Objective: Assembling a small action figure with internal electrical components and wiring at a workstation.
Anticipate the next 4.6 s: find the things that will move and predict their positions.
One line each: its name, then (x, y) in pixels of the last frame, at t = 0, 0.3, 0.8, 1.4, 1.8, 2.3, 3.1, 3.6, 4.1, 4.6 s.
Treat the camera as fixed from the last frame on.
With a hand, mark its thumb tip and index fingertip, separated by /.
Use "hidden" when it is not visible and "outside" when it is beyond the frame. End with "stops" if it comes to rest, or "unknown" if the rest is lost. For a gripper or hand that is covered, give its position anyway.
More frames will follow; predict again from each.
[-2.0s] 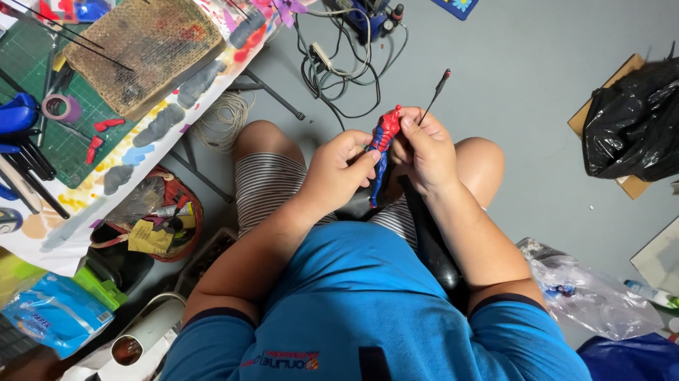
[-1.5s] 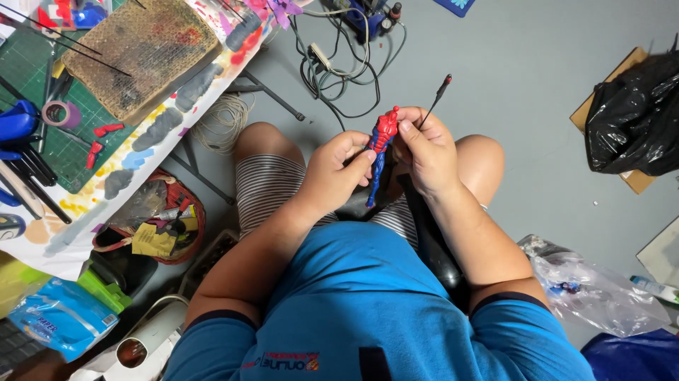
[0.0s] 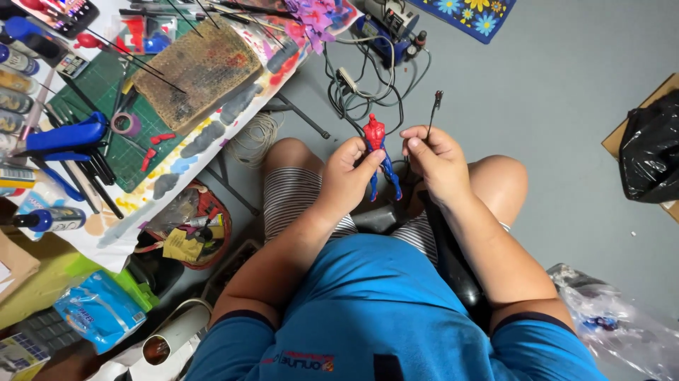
red and blue action figure: (378, 151) (394, 175) (402, 183) (401, 177) (397, 176) (378, 166) (336, 151) (343, 144) (321, 131) (201, 53)
black stick with alligator clip: (433, 116) (439, 120) (448, 132) (439, 122) (428, 116) (425, 108) (367, 144) (365, 141) (292, 84) (190, 4)
left hand: (382, 150)/(381, 154) (400, 177)/(398, 180) (407, 174)/(409, 170) (407, 173)/(408, 165) (406, 185)/(404, 167) (388, 166)/(387, 158) (347, 141)/(350, 140) (360, 142)/(357, 146) (332, 125)/(329, 128) (208, 48)/(219, 60)
right hand: (413, 139)/(406, 132) (412, 146)/(406, 132) (408, 157)/(411, 148) (407, 148)/(409, 144) (401, 140)/(398, 139) (418, 136)/(403, 124) (384, 152)/(374, 156) (380, 149)/(370, 153) (370, 151)/(362, 140) (377, 145)/(371, 137)

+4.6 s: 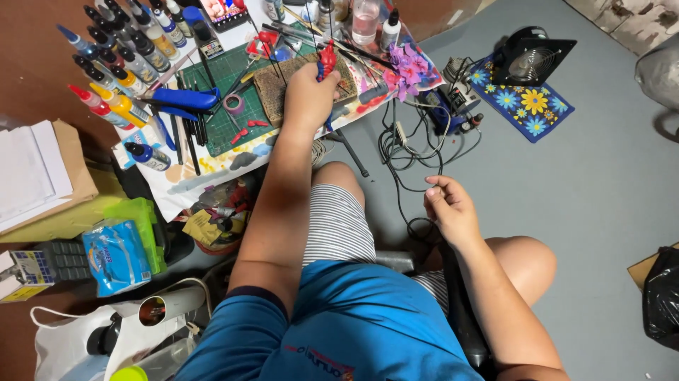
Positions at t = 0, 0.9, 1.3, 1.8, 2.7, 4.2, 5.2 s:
red and blue action figure: (326, 72) (405, 159) (424, 193) (442, 213) (448, 224) (247, 89) (264, 78)
black stick with alligator clip: (332, 37) (322, 78) stops
left hand: (333, 71)/(336, 81) (413, 160)/(415, 143) (426, 181)/(440, 182) (443, 203)/(449, 213) (453, 236)/(460, 226) (270, 82)/(260, 75) (277, 70)/(271, 70)
right hand: (432, 189)/(428, 182) (445, 191)/(442, 181) (461, 194)/(460, 183) (467, 205)/(449, 184) (460, 209)/(443, 193) (454, 199)/(444, 186) (451, 197)/(443, 186)

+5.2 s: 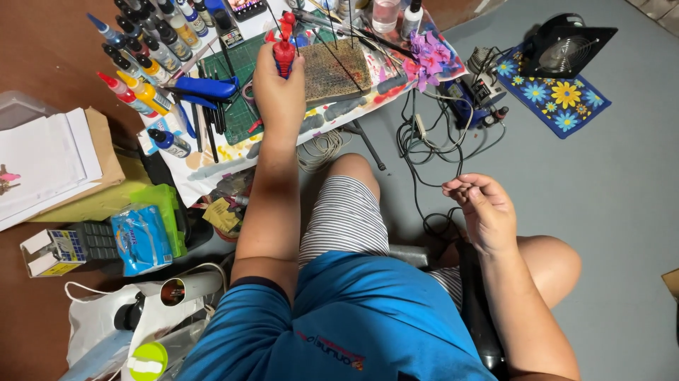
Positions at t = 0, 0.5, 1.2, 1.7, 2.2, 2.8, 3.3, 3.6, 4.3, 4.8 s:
red and blue action figure: (284, 66) (279, 64) (335, 111) (419, 187) (433, 211) (419, 199) (425, 201) (427, 206) (415, 197) (413, 199)
black stick with alligator clip: (295, 48) (295, 50) (381, 123) (447, 178) (457, 211) (489, 197) (475, 198) (455, 205) (451, 205) (450, 201)
small red shoulder piece: (287, 19) (286, 19) (391, 83) (467, 129) (486, 164) (498, 172) (477, 184) (463, 198) (453, 198) (439, 195)
left hand: (298, 57)/(292, 57) (300, 62)/(292, 57) (360, 104)/(349, 102) (441, 200)/(436, 184) (453, 226)/(451, 209) (434, 179)/(440, 179) (430, 173)/(449, 184) (435, 178)/(452, 186) (441, 203)/(441, 182) (436, 206)/(437, 194)
right hand: (472, 191)/(463, 180) (470, 191)/(461, 180) (466, 189)/(459, 176) (451, 198)/(453, 185) (468, 190)/(463, 187) (494, 190)/(472, 186) (476, 196)/(463, 190) (461, 204)/(451, 206) (454, 204)/(447, 212) (440, 207)/(439, 208)

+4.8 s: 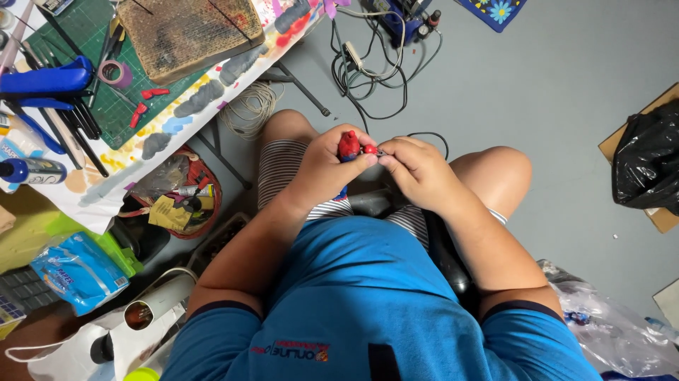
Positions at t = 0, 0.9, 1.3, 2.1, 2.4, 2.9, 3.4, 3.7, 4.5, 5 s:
red and blue action figure: (348, 156) (375, 164) (194, 52) (259, 78) (367, 147) (367, 144) (371, 167) (375, 171) (373, 151) (378, 155)
black stick with alligator clip: (383, 155) (403, 138) (355, 107) (249, 40) (207, 13) stops
small red shoulder piece: (370, 149) hidden hidden hidden (386, 150) (395, 147) (399, 160) (405, 157) (413, 141) (407, 144)
left hand: (375, 156)/(373, 143) (393, 170)/(388, 156) (216, 40)/(218, 42) (297, 76)/(288, 57) (393, 160)/(395, 143) (384, 150)/(391, 142) (388, 159)/(393, 158) (394, 156)/(397, 158) (401, 154)/(403, 135) (377, 130)/(392, 122)
right hand: (380, 156)/(378, 157) (424, 121)/(413, 119) (409, 120)/(403, 109) (399, 132)/(398, 123) (393, 151)/(389, 139) (394, 150)/(392, 150) (393, 162)/(396, 156) (400, 159)/(402, 151) (414, 144)/(416, 136) (402, 149)/(409, 139)

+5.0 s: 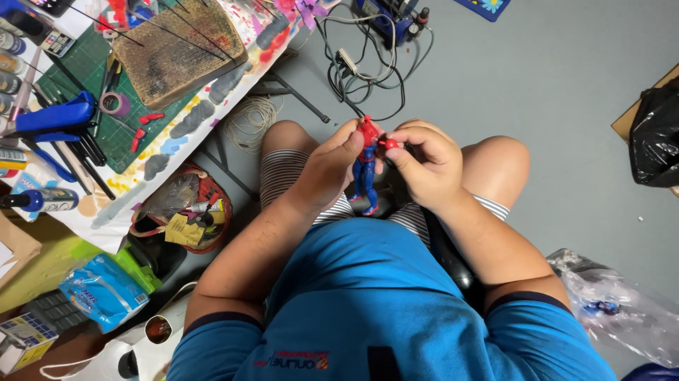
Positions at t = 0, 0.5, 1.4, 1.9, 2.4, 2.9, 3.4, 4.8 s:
left hand: (360, 133)/(378, 123) (363, 134)/(384, 131) (360, 134)/(384, 136) (369, 136)/(392, 126) (369, 142)/(386, 134) (372, 144)/(382, 133) (372, 136)/(381, 127) (369, 143)/(382, 131)

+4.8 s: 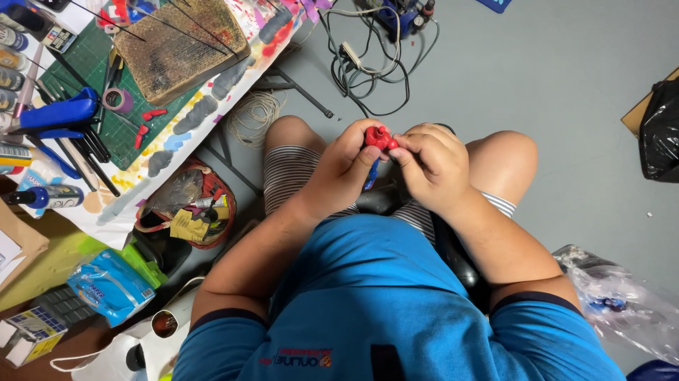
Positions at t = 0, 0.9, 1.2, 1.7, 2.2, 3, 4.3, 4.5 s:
small red shoulder piece: (393, 144) (393, 140) (396, 137) (398, 126) (399, 127) (398, 127) (409, 140) (407, 142)
left hand: (372, 140)/(385, 126) (380, 137)/(387, 124) (379, 135)/(390, 129) (378, 125)/(390, 112) (382, 126)/(394, 126) (381, 127)/(393, 129) (387, 142)/(388, 122) (396, 144)/(389, 122)
right hand: (392, 145)/(397, 143) (392, 141)/(395, 144) (393, 136)/(398, 137) (391, 135)/(397, 124) (384, 141)/(391, 122) (397, 128)/(393, 125) (398, 151)/(410, 134) (398, 150)/(410, 134)

